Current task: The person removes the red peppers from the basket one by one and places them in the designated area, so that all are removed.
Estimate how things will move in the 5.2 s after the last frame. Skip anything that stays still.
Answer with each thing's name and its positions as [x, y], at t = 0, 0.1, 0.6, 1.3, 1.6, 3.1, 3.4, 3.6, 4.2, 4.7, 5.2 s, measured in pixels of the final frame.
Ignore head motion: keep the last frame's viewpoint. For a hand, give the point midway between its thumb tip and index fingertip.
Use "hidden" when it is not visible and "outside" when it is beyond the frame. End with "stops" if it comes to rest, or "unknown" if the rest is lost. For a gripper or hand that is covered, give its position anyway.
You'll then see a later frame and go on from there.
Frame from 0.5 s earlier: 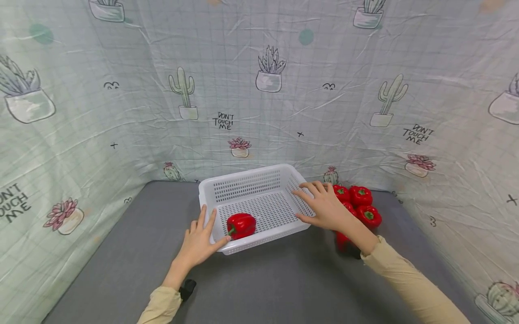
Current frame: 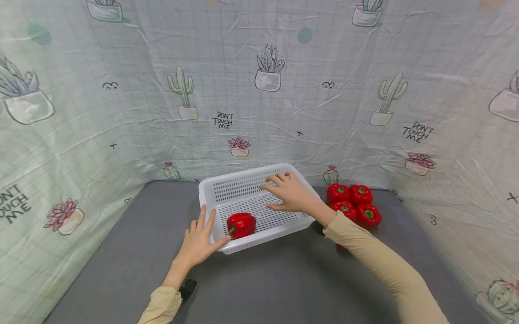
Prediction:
red bell pepper: [242, 225] [242, 225] [242, 225] [242, 225] [240, 227] [247, 209] [252, 207] [257, 208] [275, 209] [286, 213] [302, 219]
right hand: [262, 198] [256, 198] [237, 208] [230, 223] [232, 230] [243, 214] [247, 213] [252, 212] [269, 213] [279, 217] [294, 221]

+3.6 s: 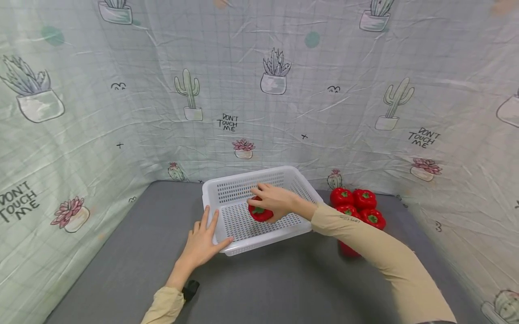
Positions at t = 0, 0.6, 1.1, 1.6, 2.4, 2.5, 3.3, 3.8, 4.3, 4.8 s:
red bell pepper: [261, 210] [279, 212] [290, 216] [306, 222] [339, 234] [342, 236] [379, 248] [392, 248] [394, 247] [389, 248]
right hand: [255, 214] [273, 215] [283, 219] [298, 224] [332, 233] [336, 235] [372, 246] [389, 245] [391, 245] [386, 249]

